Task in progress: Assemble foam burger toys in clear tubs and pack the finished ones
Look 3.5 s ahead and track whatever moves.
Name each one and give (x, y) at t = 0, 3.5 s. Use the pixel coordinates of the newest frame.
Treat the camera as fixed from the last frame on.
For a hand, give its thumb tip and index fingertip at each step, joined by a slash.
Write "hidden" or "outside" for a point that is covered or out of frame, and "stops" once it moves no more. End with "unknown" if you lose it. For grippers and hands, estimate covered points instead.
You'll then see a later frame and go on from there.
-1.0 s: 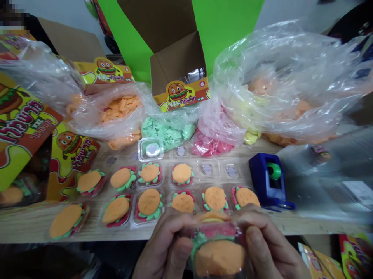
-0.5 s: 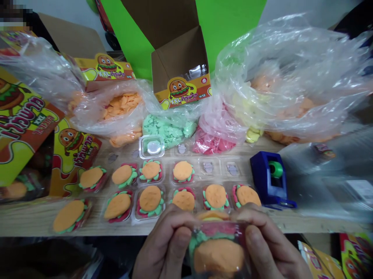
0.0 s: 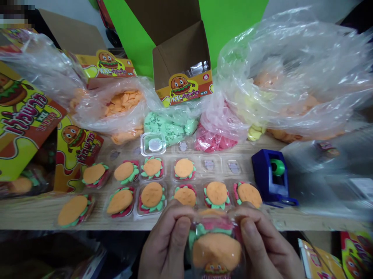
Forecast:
foam burger in clear tub: (216, 246) (220, 236)
left hand: (188, 217)/(198, 227) (213, 242)/(204, 203)
right hand: (241, 220)/(230, 217) (297, 210)/(286, 209)

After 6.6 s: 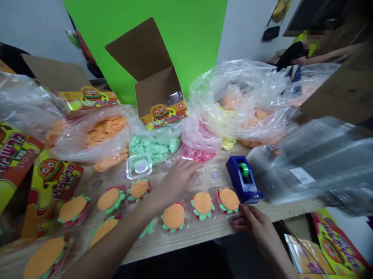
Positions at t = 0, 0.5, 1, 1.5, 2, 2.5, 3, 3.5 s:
foam burger in clear tub: (228, 201) (237, 197) (220, 198) (210, 195) (215, 208) (218, 212) (216, 217) (217, 224)
left hand: (198, 172)/(201, 167) (234, 166)/(234, 149) (202, 164)/(204, 161) (197, 166)/(202, 165) (200, 172)/(206, 170) (222, 247)/(217, 188) (211, 230)/(221, 208) (198, 251)/(218, 207)
right hand: (241, 204)/(239, 207) (259, 203)/(252, 201) (238, 197)/(232, 201) (234, 203)/(222, 184) (233, 190)/(214, 188) (227, 197)/(217, 187) (228, 197)/(215, 187) (230, 195)/(217, 186)

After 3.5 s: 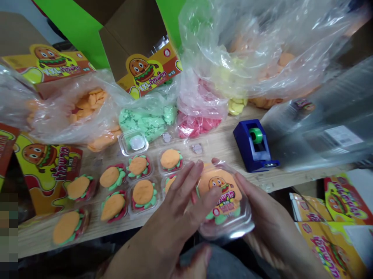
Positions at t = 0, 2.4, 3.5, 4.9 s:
foam burger in clear tub: (220, 201) (215, 237) outside outside
left hand: (197, 234)/(221, 191) (190, 226)/(195, 221) outside (201, 265)/(208, 277)
right hand: (239, 171)/(220, 160) (243, 230)/(229, 220) outside outside

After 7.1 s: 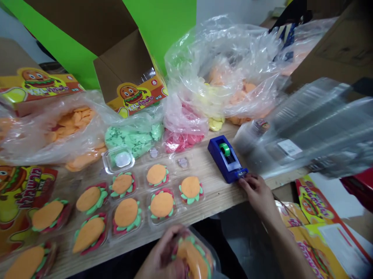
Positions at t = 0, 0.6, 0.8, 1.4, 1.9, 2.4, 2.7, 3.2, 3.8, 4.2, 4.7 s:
foam burger in clear tub: hidden (189, 230) (192, 232) (203, 183) (205, 145) (205, 151) stops
foam burger in clear tub: (191, 189) (191, 189) (191, 189) (191, 189) (191, 189) (191, 189) (199, 182) (200, 181) (200, 196) (193, 210) (198, 237)
right hand: (240, 180)/(240, 184) (208, 240)/(218, 259) (211, 252)/(206, 266) (221, 176)/(208, 171) (214, 150)/(215, 143) (214, 162)/(217, 150) (211, 189)/(209, 178) (211, 189)/(211, 180) (225, 204)/(223, 197) (219, 212)/(217, 190) (220, 235)/(215, 215)

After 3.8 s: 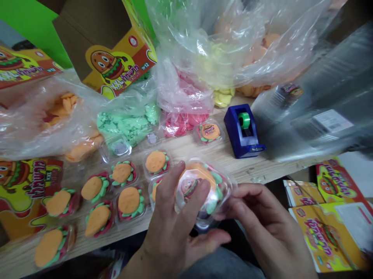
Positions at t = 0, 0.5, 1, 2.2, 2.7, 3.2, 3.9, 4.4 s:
foam burger in clear tub: (201, 192) (189, 214) (196, 239) outside outside outside outside outside
left hand: (220, 227)/(208, 183) (157, 206)/(162, 180) (183, 226)/(192, 209) (187, 277)/outside unknown
right hand: (235, 204)/(233, 196) (226, 214)/(224, 187) (228, 232)/(221, 210) unknown

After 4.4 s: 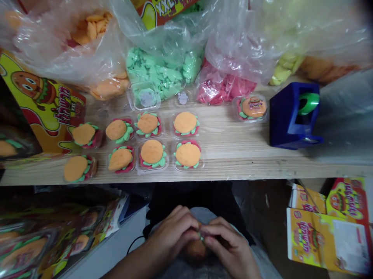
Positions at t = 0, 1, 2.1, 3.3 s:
foam burger in clear tub: (197, 246) (194, 253) (203, 248) (207, 232)
left hand: (193, 229)/(196, 235) (196, 243)/(198, 249) (198, 227)/(195, 226) (197, 214)/(197, 216)
right hand: (209, 239)/(204, 234) (199, 244)/(200, 248) (216, 230)/(211, 231) (226, 227)/(221, 226)

